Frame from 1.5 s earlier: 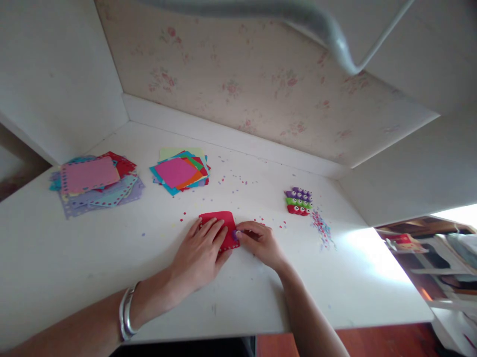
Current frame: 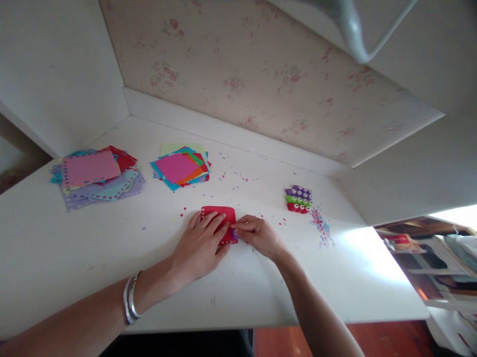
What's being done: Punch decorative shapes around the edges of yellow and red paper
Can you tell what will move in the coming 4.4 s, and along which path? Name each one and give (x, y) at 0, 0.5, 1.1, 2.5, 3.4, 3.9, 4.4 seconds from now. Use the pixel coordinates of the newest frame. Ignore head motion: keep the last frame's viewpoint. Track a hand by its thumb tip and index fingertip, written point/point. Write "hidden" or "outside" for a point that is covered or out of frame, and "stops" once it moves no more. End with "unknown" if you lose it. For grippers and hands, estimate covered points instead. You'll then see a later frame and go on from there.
small purple craft punch: (235, 234) (250, 235) (261, 232) (291, 181) hidden hidden hidden
left hand: (228, 242)/(230, 227) (229, 242)/(228, 227) (230, 242)/(231, 226) (224, 231)/(224, 215) (209, 214)/(211, 196) (214, 214)/(214, 204) (219, 220)/(215, 227)
right hand: (236, 231)/(228, 228) (251, 232)/(245, 228) (262, 231)/(258, 230) (289, 181)/(282, 179) (234, 211)/(231, 210) (249, 210)/(243, 211) (251, 215)/(246, 217)

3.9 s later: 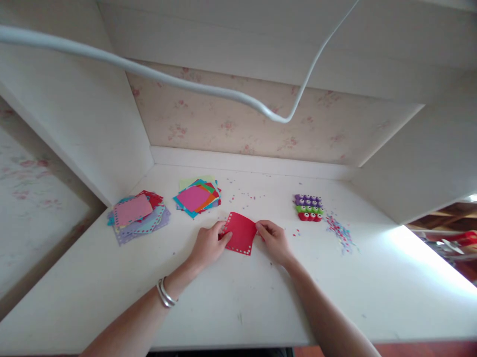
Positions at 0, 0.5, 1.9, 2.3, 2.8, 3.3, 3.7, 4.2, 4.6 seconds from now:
red paper sheet with punched edges: (240, 233) (245, 248) (243, 263) (243, 263) (243, 263) (243, 263) (246, 264) (222, 282) (222, 285)
cluster of purple, green and red craft punches: (309, 207) (309, 207) (295, 198) (274, 189) (253, 180) stops
left hand: (229, 233)/(228, 225) (234, 238)/(232, 245) (299, 209)/(289, 195) (276, 197)/(268, 184) (254, 187)/(248, 176) (244, 185)/(240, 175) (239, 256)/(247, 242) (216, 277)/(224, 256) (213, 276)/(228, 253)

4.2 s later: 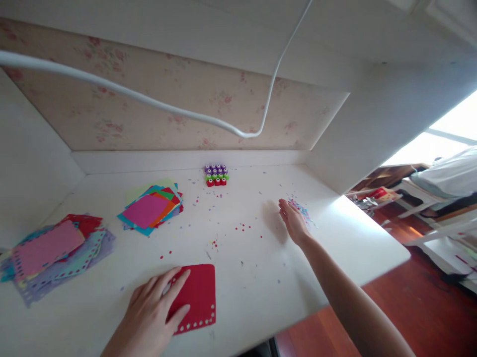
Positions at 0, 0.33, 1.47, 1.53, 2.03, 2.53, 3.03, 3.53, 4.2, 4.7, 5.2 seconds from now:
red paper sheet with punched edges: (195, 297) (195, 300) hidden hidden (203, 336) (135, 346) (164, 326) (194, 294) (187, 298) stops
stack of colored paper with magenta top sheet: (151, 208) (151, 208) (151, 208) (151, 208) (151, 208) (151, 208) (151, 208) (151, 208) (151, 203) (145, 204) (138, 206)
right hand: (282, 202)/(277, 200) (257, 277)/(239, 276) unknown

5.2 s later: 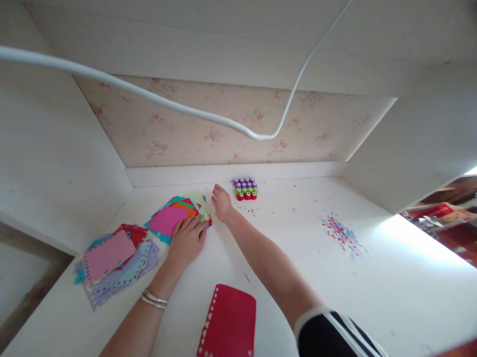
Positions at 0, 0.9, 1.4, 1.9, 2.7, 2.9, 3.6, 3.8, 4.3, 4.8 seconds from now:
left hand: (204, 229)/(209, 220) (198, 226)/(202, 224) (198, 226)/(201, 223) (199, 226)/(201, 223) (196, 226)/(200, 221) (196, 226)/(200, 221) (198, 226)/(201, 219) (196, 223)/(200, 219) (196, 222)/(200, 219) (192, 219)/(196, 216)
right hand: (214, 191)/(211, 183) (211, 194)/(207, 191) (231, 198)/(232, 195) (312, 204)/(310, 203) (207, 201)/(208, 193) (220, 214)/(223, 206) (261, 226)/(255, 219) (208, 260)/(198, 261) (274, 224)/(268, 219) (261, 224)/(256, 224)

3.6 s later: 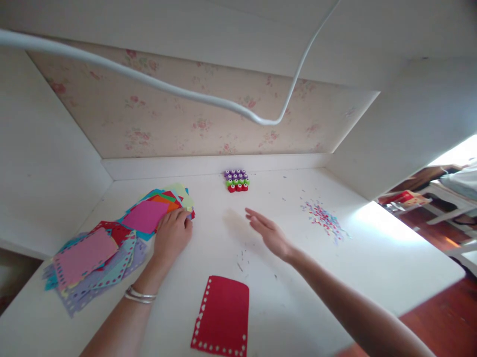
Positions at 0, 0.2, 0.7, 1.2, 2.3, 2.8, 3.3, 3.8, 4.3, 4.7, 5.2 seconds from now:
left hand: (188, 220)/(191, 213) (186, 217)/(191, 213) (186, 216)/(190, 213) (181, 213)/(185, 210) (172, 211)/(175, 208) (169, 211)/(172, 208) (171, 211)/(174, 209) (170, 211)/(175, 209) (172, 211)/(178, 210) (175, 212)/(181, 211) (176, 212)/(181, 212)
right hand: (253, 217)/(247, 210) (200, 254)/(189, 256) (265, 215)/(259, 210) (254, 215)/(248, 215) (270, 211)/(264, 206) (191, 244)/(185, 233) (281, 208)/(280, 202) (205, 186)/(209, 182) (205, 205)/(209, 199) (294, 210)/(287, 207) (270, 183)/(267, 181)

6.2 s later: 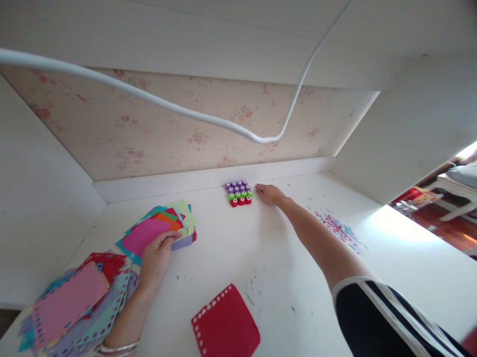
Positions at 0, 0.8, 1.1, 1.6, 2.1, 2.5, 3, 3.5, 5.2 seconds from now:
right hand: (259, 191)/(255, 188) (297, 194)/(297, 193) (283, 192)/(284, 188) (325, 207)/(321, 211) (325, 201)/(327, 201) (309, 204)/(305, 205) (320, 213)/(313, 208) (298, 206)/(300, 205) (328, 209)/(327, 207)

